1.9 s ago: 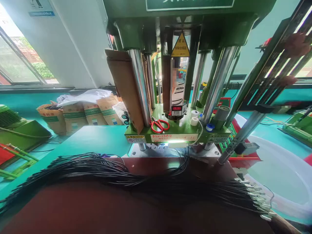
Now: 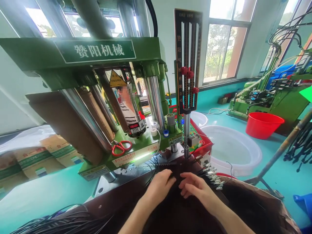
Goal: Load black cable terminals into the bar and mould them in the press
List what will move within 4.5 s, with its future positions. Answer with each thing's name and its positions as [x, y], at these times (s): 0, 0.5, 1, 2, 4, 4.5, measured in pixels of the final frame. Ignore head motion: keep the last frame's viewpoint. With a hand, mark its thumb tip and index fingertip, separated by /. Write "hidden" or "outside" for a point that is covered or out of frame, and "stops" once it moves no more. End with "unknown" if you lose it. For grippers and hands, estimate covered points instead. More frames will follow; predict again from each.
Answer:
bunch of black cables with metal terminals: [178, 170] [178, 169] [172, 174] [175, 191] outside [172, 198]
left hand: [174, 179]/[173, 182] [167, 176]/[171, 179] [169, 197]/[166, 208] [174, 187]/[185, 192] outside [173, 190]/[181, 193]
right hand: [185, 184]/[180, 178] [188, 199]/[184, 196] [177, 166]/[170, 162] [171, 163]/[162, 161] [184, 169]/[185, 171] [170, 181]/[169, 183]

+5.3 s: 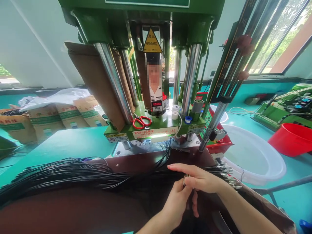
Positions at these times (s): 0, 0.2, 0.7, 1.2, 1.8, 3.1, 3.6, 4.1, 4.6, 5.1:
bunch of black cables with metal terminals: [188, 187] [188, 186] [172, 177] [176, 180] [188, 185] [181, 187] [182, 189] [182, 190] [178, 193] [176, 195]
slotted metal terminal bar: hidden hidden [179, 147] [190, 162] [194, 169] [187, 171] [188, 171] [187, 172] [186, 174] [184, 175]
left hand: [192, 178]/[196, 189] [194, 181]/[194, 188] [179, 171]/[177, 177] [186, 178]/[180, 184] [201, 189]/[193, 192] [182, 174]/[182, 177] [189, 180]/[185, 191] [189, 181]/[185, 192] [173, 174]/[172, 180] [178, 178]/[176, 184]
right hand: [185, 179]/[171, 167] [184, 183]/[171, 168] [184, 153]/[177, 148] [203, 178]/[200, 177] [201, 180]/[194, 173] [197, 185]/[192, 175] [199, 186]/[192, 176] [198, 188]/[191, 176] [198, 187]/[191, 178] [197, 188]/[189, 179]

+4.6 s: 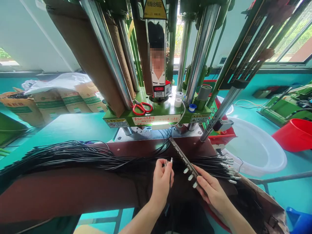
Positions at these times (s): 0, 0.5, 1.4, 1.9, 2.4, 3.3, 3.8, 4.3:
bunch of black cables with metal terminals: [176, 179] [174, 180] [175, 181] [175, 180] [174, 180] [172, 185] [170, 181] [175, 167]
slotted metal terminal bar: [186, 162] [183, 162] [181, 165] [183, 165] [182, 164] [179, 168] [184, 169] [182, 154]
left hand: [173, 161]/[172, 166] [177, 165]/[175, 170] [175, 166]/[173, 169] [173, 162]/[171, 170] [174, 163]/[172, 171] [168, 160]/[162, 176] [170, 156]/[166, 170] [148, 142]/[145, 148]
right hand: [197, 175]/[190, 166] [196, 175]/[189, 167] [194, 178]/[186, 168] [197, 177]/[188, 168] [197, 177]/[188, 168] [195, 180]/[186, 171] [200, 183]/[192, 173] [197, 157]/[191, 154]

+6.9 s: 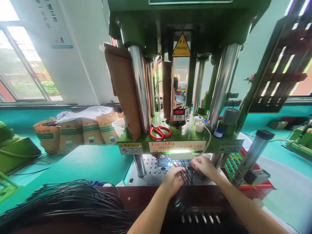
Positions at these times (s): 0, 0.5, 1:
bunch of black cables with moulded ends: [186, 175] [185, 174] [191, 182]
left hand: [182, 169]/[181, 164] [182, 167]/[182, 158] [190, 172]/[195, 172]

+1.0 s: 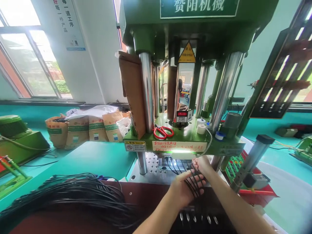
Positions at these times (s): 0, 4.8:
bunch of black cables with metal terminals: [197, 227] [177, 181]
slotted metal terminal bar: [197, 210] [178, 164]
left hand: [191, 172]/[196, 172] [168, 170]/[166, 172]
right hand: [193, 149]/[190, 154] [191, 164]/[190, 162]

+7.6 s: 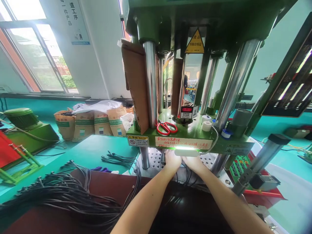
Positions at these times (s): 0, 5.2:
bunch of black cables with metal terminals: [184, 177] [179, 184]

